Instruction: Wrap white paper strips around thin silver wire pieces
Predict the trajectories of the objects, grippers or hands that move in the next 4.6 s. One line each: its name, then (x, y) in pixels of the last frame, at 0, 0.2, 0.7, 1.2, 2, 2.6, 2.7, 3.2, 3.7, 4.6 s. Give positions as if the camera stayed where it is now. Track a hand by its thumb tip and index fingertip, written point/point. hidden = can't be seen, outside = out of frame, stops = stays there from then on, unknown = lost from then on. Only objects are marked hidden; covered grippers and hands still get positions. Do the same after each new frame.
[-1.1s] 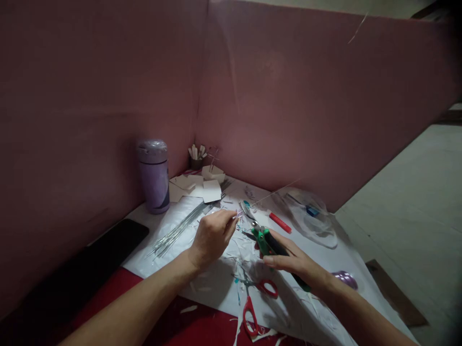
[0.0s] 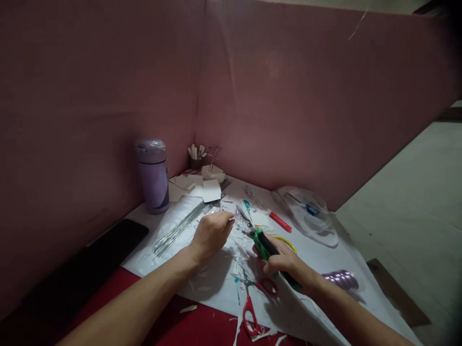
green and black pliers: (263, 242) (265, 235) (281, 224) (259, 205) (267, 214) stops
thin silver wire piece: (233, 218) (231, 217) (231, 217) (231, 218) (251, 237) (256, 240) (255, 240) (256, 245) (258, 250) (260, 253)
left hand: (232, 220)/(235, 220) (230, 219)/(232, 219) (230, 219)/(232, 217) (232, 220)/(233, 216) (255, 240)/(249, 232) (253, 232)/(251, 242) (253, 232)/(251, 243) (258, 244)/(253, 249) (262, 252)/(257, 257) (266, 262)/(261, 268)
right hand: (269, 268)/(262, 253) (267, 260)/(261, 247) (276, 238)/(275, 221) (257, 219)/(260, 199) (257, 249)/(251, 243) (270, 240)/(262, 248) (267, 243)/(261, 249) (260, 249)/(258, 252) (260, 251)/(260, 250) (262, 252)/(262, 257)

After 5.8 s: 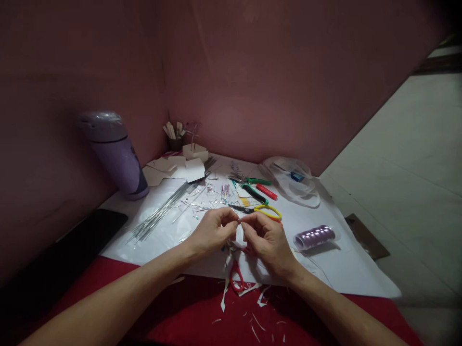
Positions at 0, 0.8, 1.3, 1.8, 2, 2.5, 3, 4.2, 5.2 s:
left hand: (238, 226)/(240, 227) (238, 227)/(238, 233) (236, 222)/(241, 228) (238, 224)/(241, 228) (237, 225)/(241, 229) (235, 227)/(237, 232) (237, 223)/(240, 229) (243, 218)/(236, 225) (234, 209)/(229, 215)

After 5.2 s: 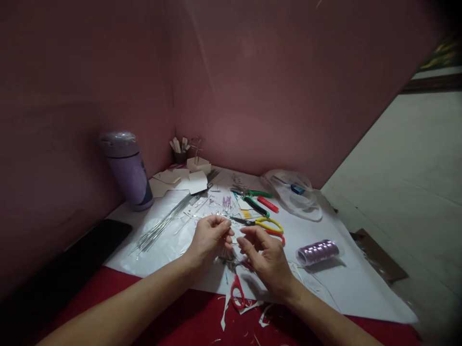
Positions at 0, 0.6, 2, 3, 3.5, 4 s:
thin silver wire piece: (235, 227) (238, 226) (250, 240) (251, 244) (250, 253) (250, 256)
left hand: (235, 221)/(230, 226) (233, 221)/(233, 227) (247, 237)/(244, 239) (250, 246)/(246, 239) (238, 252)/(250, 263) (243, 259)/(247, 265)
right hand: (241, 239)/(240, 235) (245, 244)/(250, 220) (255, 250)/(251, 245) (253, 249)/(247, 246) (252, 253)/(248, 254) (252, 260)/(250, 259)

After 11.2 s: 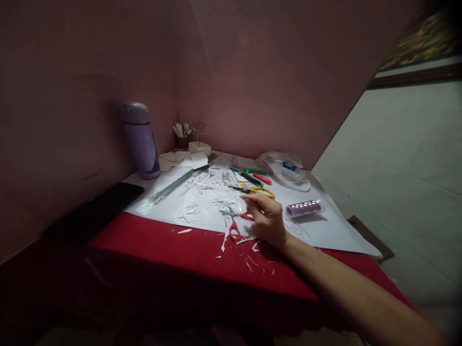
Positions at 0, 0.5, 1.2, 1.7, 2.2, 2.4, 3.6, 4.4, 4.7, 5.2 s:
thin silver wire piece: (241, 197) (246, 193) (246, 191) (247, 185) (253, 177) (254, 179) (257, 182) (294, 154) (311, 147) (254, 183)
right hand: (248, 201)/(241, 198) (251, 196)/(245, 197) (251, 194)/(246, 193) (251, 188)/(244, 189) (276, 160)/(261, 171) (277, 167)/(261, 177) (261, 180)/(257, 186) (302, 156)/(297, 159) (320, 150)/(315, 153) (261, 184)/(257, 189)

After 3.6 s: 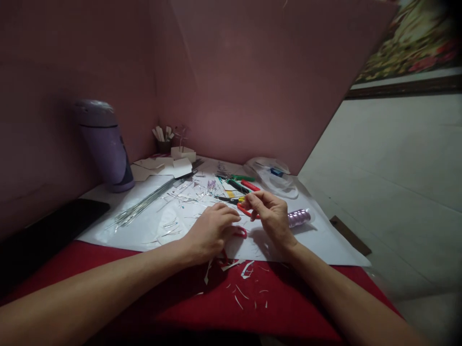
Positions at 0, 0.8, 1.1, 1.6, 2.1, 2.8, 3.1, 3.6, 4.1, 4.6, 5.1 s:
thin silver wire piece: (245, 196) (285, 164) (303, 157) (242, 198) (234, 211) (233, 214) (232, 215) (231, 216) (236, 210) (230, 215) (227, 220)
small white paper strip: hidden hidden hidden hidden hidden hidden (181, 229) (190, 215) (222, 202) (223, 215) (223, 218)
left hand: (236, 226)/(245, 226) (253, 258)/(262, 246) (254, 252)/(267, 245) (205, 184)/(205, 186) (185, 208)/(187, 210) (169, 239)/(174, 243) (175, 236)/(175, 241) (183, 221)/(187, 224) (220, 207)/(222, 202) (223, 220)/(225, 216) (223, 223)/(226, 217)
right hand: (249, 194)/(246, 200) (293, 167)/(287, 170) (313, 160)/(308, 164) (250, 199)/(245, 205) (238, 213)/(237, 218) (236, 217)/(235, 221) (235, 219)/(234, 223) (235, 220)/(233, 224) (238, 213)/(237, 218) (234, 218)/(231, 223) (230, 223)/(226, 226)

